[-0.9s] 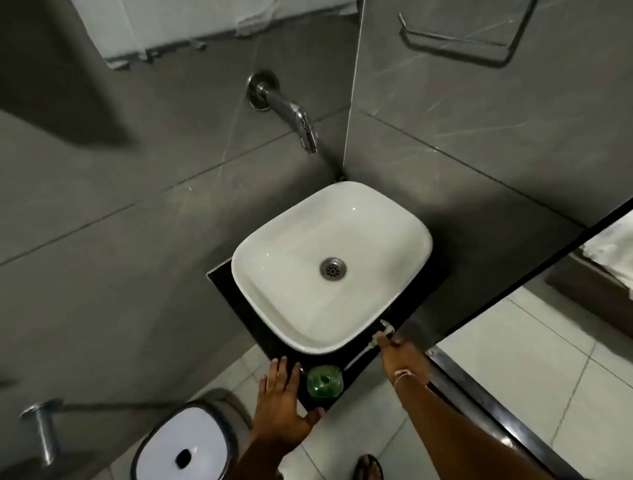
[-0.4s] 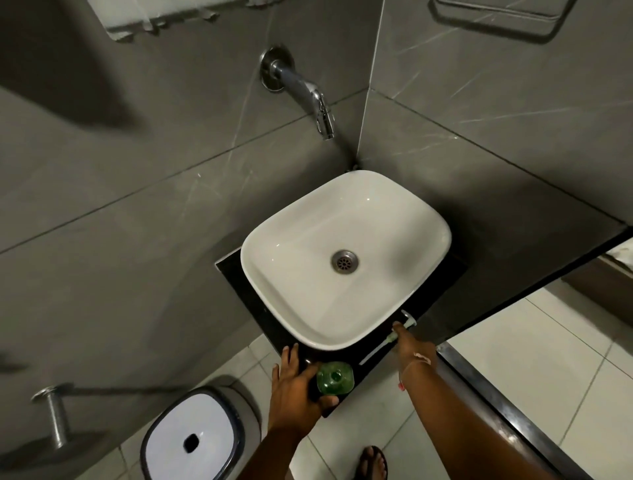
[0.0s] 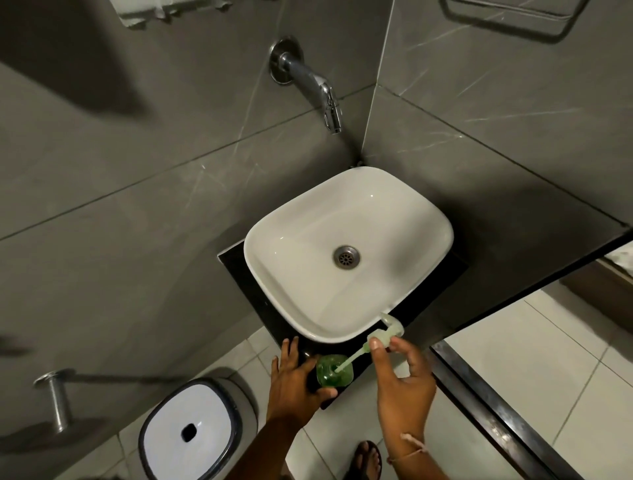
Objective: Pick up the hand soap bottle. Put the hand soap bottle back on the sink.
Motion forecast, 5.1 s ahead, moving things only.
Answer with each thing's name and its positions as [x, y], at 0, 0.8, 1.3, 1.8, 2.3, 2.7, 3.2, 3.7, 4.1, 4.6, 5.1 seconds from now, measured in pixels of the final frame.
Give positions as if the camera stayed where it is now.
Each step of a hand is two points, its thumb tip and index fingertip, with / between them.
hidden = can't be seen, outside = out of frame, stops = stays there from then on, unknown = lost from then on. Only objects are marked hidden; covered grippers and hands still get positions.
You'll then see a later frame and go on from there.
white soap pump with tube: [377, 339] [336, 367] [336, 366] [336, 370] [336, 366] [339, 366] [340, 369] [338, 367] stops
right hand: [373, 346]/[382, 342] [328, 377]/[339, 353] [324, 376]/[339, 363] [320, 374]/[343, 367] [314, 371]/[341, 365] [316, 371]/[343, 365] [317, 372]/[339, 358] [318, 376]/[335, 355] [325, 378]/[340, 362] [329, 376]/[340, 363] [336, 372]/[326, 356]

